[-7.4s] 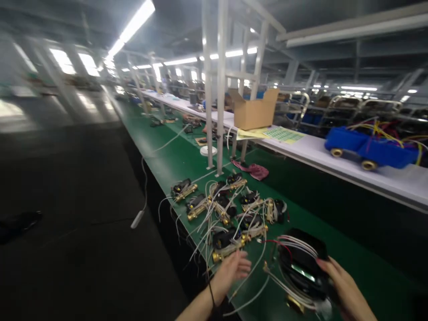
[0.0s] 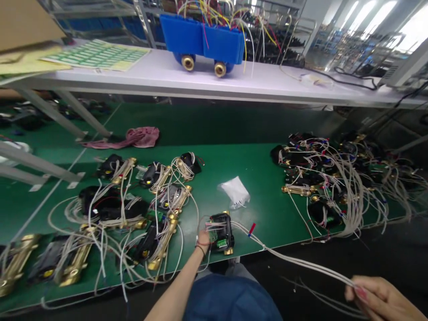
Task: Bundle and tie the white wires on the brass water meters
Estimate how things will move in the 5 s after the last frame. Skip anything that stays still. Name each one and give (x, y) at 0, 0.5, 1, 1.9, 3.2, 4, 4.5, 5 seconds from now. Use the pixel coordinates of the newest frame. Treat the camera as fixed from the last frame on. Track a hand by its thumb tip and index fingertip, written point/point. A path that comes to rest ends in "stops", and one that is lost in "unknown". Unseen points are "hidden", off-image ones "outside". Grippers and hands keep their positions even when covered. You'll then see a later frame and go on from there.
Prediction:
brass water meter with black housing and white wires: (218, 223) (217, 231) (221, 232) stops

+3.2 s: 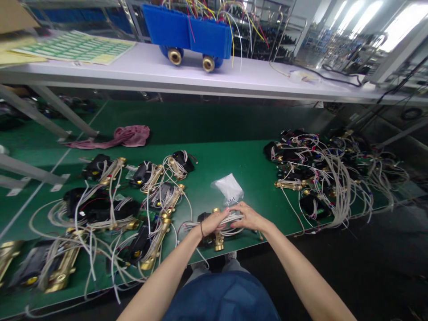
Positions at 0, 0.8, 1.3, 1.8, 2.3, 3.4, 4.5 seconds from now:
white cable tie: hidden hidden (237, 198) (244, 196) (235, 221) (230, 222) (229, 215)
right hand: (234, 228)/(229, 211) (229, 213)/(230, 217) (237, 200)/(237, 198) (249, 197)/(249, 202) (240, 224)/(240, 237) (234, 225)/(229, 223) (233, 215)/(229, 210)

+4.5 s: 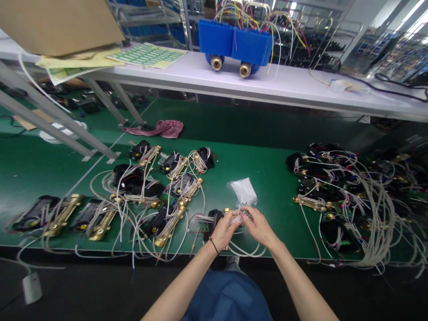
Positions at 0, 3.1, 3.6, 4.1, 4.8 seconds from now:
brass water meter with black housing and white wires: (219, 227) hidden hidden (209, 233) (222, 229)
white cable tie: (239, 217) hidden hidden hidden (244, 232)

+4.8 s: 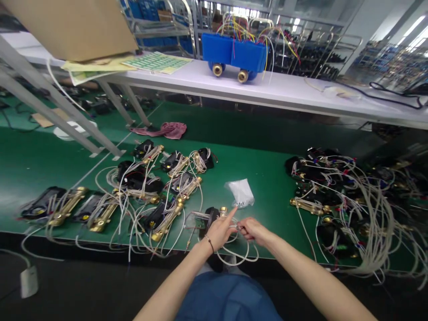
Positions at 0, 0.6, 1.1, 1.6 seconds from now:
brass water meter with black housing and white wires: (215, 223) (213, 220) (206, 219) (199, 220)
white cable tie: (237, 226) (233, 224) (224, 222) hidden
left hand: (235, 229)/(237, 209) (231, 225)/(235, 220) (221, 227)/(227, 227) (200, 228)/(204, 225)
right hand: (237, 221)/(240, 232) (233, 230)/(234, 232) (223, 223)/(227, 231) (225, 232)/(226, 240)

